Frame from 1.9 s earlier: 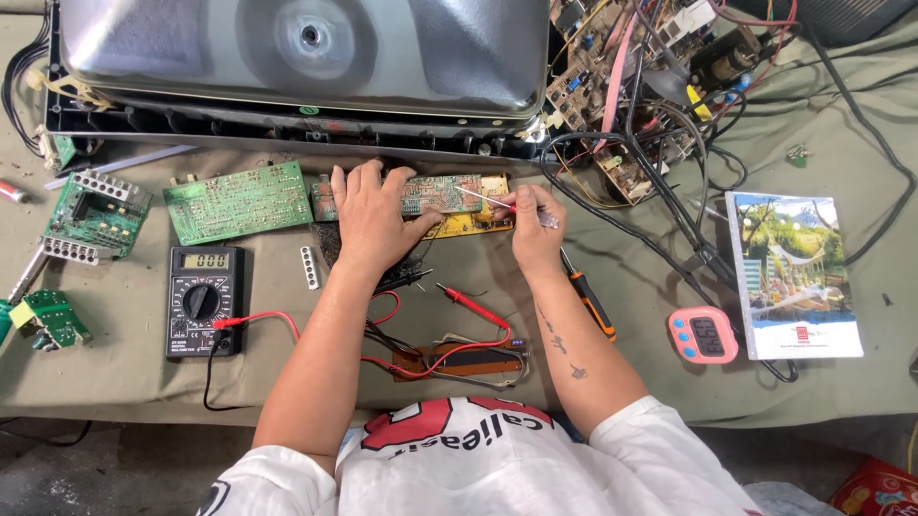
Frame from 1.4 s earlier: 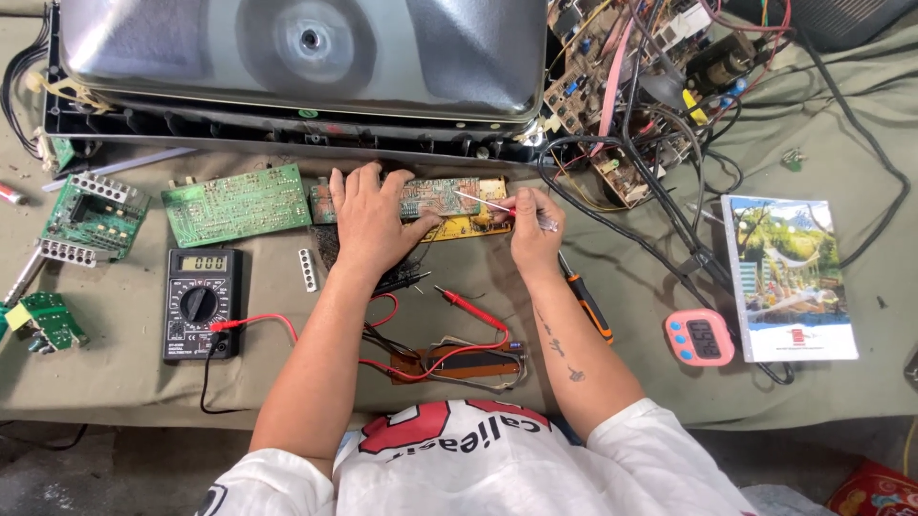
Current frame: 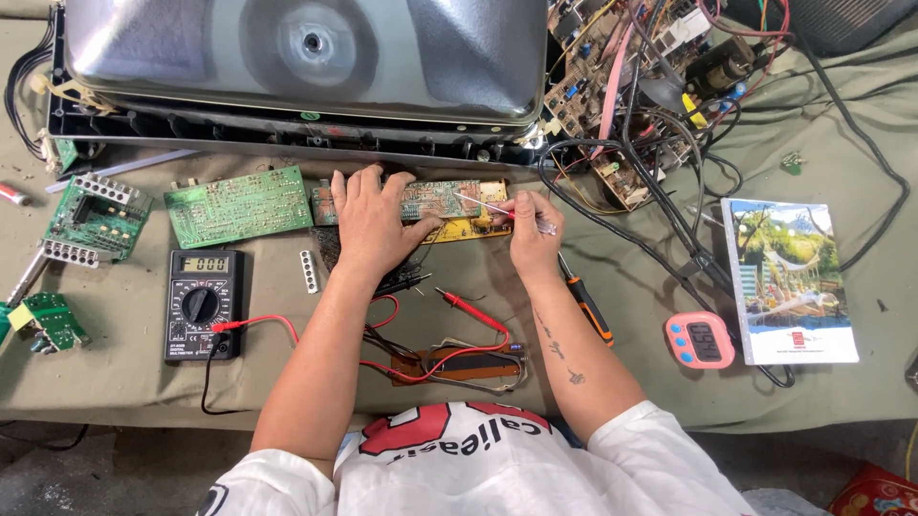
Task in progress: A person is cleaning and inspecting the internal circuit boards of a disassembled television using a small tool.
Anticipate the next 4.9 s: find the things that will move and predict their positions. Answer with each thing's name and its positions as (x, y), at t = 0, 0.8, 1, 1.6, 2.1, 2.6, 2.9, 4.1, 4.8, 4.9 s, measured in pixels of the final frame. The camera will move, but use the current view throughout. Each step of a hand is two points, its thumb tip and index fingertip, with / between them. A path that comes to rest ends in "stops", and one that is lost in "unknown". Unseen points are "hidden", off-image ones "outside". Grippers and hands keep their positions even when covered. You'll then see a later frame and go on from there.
small screwdriver with clear and red handle: (509, 212) (506, 216) (511, 215) (509, 213) (517, 212) (511, 216) (516, 219) (522, 217) (500, 229) (491, 234)
left hand: (433, 223)/(409, 181) (434, 224)/(410, 181) (433, 224)/(411, 180) (432, 222)/(408, 177) (432, 226)/(408, 181) (433, 223)/(408, 181) (434, 224)/(409, 181) (436, 213)/(421, 187) (441, 214)/(429, 180) (441, 213)/(429, 180)
right hand: (522, 191)/(501, 209) (512, 194)/(493, 211) (520, 193)/(499, 210) (520, 190)/(499, 209) (531, 192)/(507, 207) (525, 192)/(500, 212) (530, 191)/(505, 216) (535, 191)/(510, 216) (496, 208)/(482, 219) (484, 216)/(477, 227)

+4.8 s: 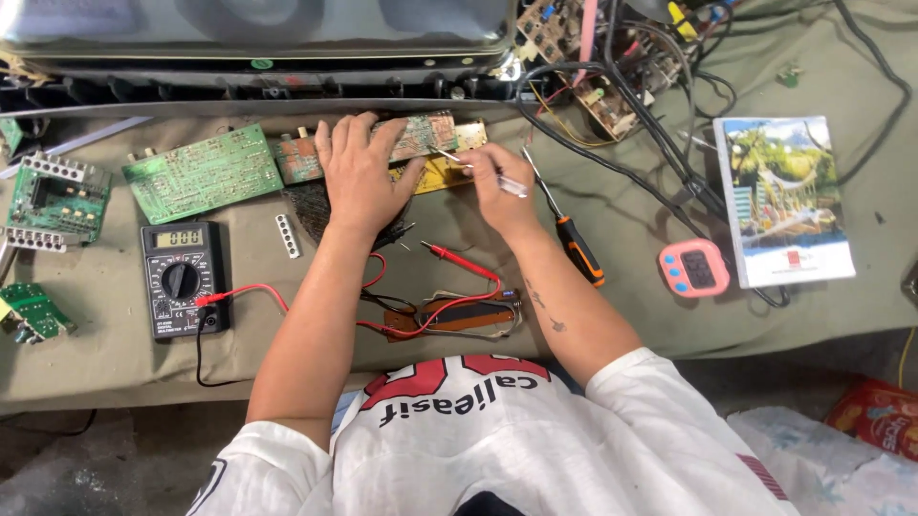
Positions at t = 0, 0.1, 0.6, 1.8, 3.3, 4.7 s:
small screwdriver with clear and red handle: (479, 171) (470, 176) (489, 198) (477, 202) (477, 205) (472, 209)
left hand: (418, 163)/(400, 126) (418, 162)/(400, 126) (418, 161)/(402, 127) (446, 146)/(442, 131) stops
right hand: (472, 148)/(459, 162) (460, 157)/(454, 171) (465, 180)/(463, 180) (464, 191)/(452, 179) (462, 193)/(453, 195) (457, 197)/(460, 208)

